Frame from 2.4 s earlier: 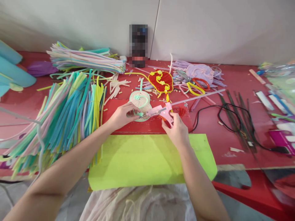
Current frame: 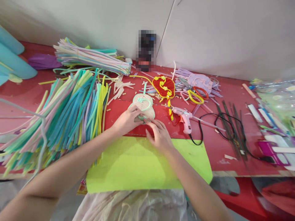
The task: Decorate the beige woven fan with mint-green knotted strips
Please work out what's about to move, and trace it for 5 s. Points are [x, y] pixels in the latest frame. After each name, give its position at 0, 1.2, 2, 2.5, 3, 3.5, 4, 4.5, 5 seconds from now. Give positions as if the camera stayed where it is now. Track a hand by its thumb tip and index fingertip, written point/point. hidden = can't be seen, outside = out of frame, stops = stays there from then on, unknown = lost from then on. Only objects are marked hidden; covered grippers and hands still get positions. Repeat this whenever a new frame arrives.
beige woven fan with mint-green trim: [143, 108] [143, 108] [143, 108] [143, 107] [143, 107] [143, 107] [142, 109] [140, 109] [140, 73]
left hand: [143, 120]/[145, 116] [135, 111]/[136, 112] [135, 111]/[136, 112] [142, 119]/[142, 120] [141, 117]/[142, 118] [139, 113]/[139, 117] [186, 186]/[203, 180] unknown
right hand: [148, 131]/[145, 121] [148, 131]/[144, 122] [147, 131]/[143, 121] [153, 130]/[147, 120] [148, 131]/[144, 120] [151, 129]/[147, 120] [156, 96]/[154, 98] [142, 91]/[142, 92] [165, 78]/[164, 78]

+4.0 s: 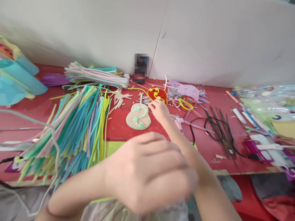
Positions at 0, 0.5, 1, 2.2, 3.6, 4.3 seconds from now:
beige woven fan with mint-green trim: [139, 117] [138, 117] [136, 88] [155, 105] [150, 123] [150, 125]
right hand: [150, 105]/[149, 107] [139, 101]/[138, 102] [156, 92]/[155, 92] [164, 110]/[160, 106] [157, 110]/[157, 106] [155, 111]/[156, 108]

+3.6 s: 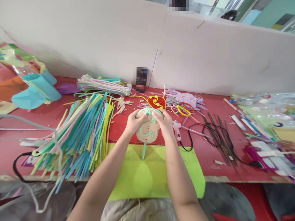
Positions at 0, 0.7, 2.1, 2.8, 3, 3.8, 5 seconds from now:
beige woven fan with mint-green trim: [148, 125] [148, 127] [146, 124] [137, 131] [139, 133] stops
pink hot glue gun: [177, 128] [177, 128] [177, 128] [175, 126] [175, 125] [169, 111] [160, 116]
left hand: [147, 114]/[146, 114] [147, 115]/[147, 114] [137, 111]/[138, 114] [131, 120]/[131, 121] [134, 122]/[134, 123] [137, 123]/[139, 120] [140, 123]/[137, 123]
right hand: [154, 113]/[155, 110] [152, 115]/[154, 112] [180, 118]/[176, 117] [173, 129]/[177, 132] [174, 129]/[177, 132] [169, 115]/[170, 112] [156, 122]/[164, 117]

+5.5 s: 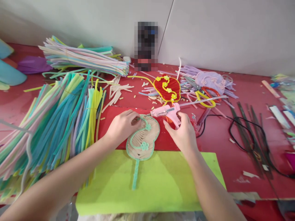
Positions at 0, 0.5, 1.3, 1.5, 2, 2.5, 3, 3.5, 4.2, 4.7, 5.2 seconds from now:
pink hot glue gun: [169, 112] [166, 113] [165, 113] [165, 114] [166, 114] [170, 113] [179, 111] [196, 110] [194, 113] stops
left hand: [140, 121]/[139, 120] [138, 119]/[140, 119] [138, 119]/[140, 119] [139, 119]/[140, 119] [139, 119]/[140, 119] [139, 119]/[140, 119] [139, 121]/[139, 118] [135, 118]/[138, 116] [134, 116]/[136, 116] [136, 120]/[137, 117] [137, 120]/[137, 117]
right hand: [165, 122]/[175, 114] [162, 123]/[171, 116] [162, 124]/[172, 115] [162, 124]/[171, 115] [164, 125]/[172, 116] [167, 123]/[177, 115] [174, 120]/[184, 113] [195, 113]/[202, 116] [144, 133]/[143, 128] stops

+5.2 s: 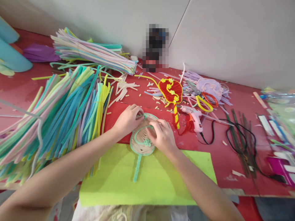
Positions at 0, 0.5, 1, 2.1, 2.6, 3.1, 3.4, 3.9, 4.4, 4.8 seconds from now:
left hand: [142, 117]/[143, 115] [142, 117]/[143, 115] [143, 116]/[143, 115] [137, 104]/[146, 103] [141, 107]/[138, 115] [140, 105]/[137, 112] [141, 105]/[141, 107] [139, 105]/[143, 105] [143, 110]/[141, 108] [143, 110]/[141, 109]

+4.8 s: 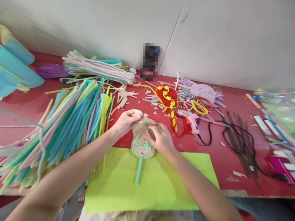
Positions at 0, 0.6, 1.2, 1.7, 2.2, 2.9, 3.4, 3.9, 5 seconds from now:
beige woven fan with mint-green trim: [144, 138] [144, 138] [144, 138] [144, 138] [144, 138] [145, 138] [146, 139] [162, 115] [169, 120]
left hand: [142, 116]/[141, 114] [143, 116]/[141, 114] [143, 115]/[142, 113] [138, 111]/[138, 113] [136, 112]/[137, 117] [137, 114]/[138, 118] [140, 122]/[139, 121] [148, 109]/[145, 99] [137, 109]/[137, 106]

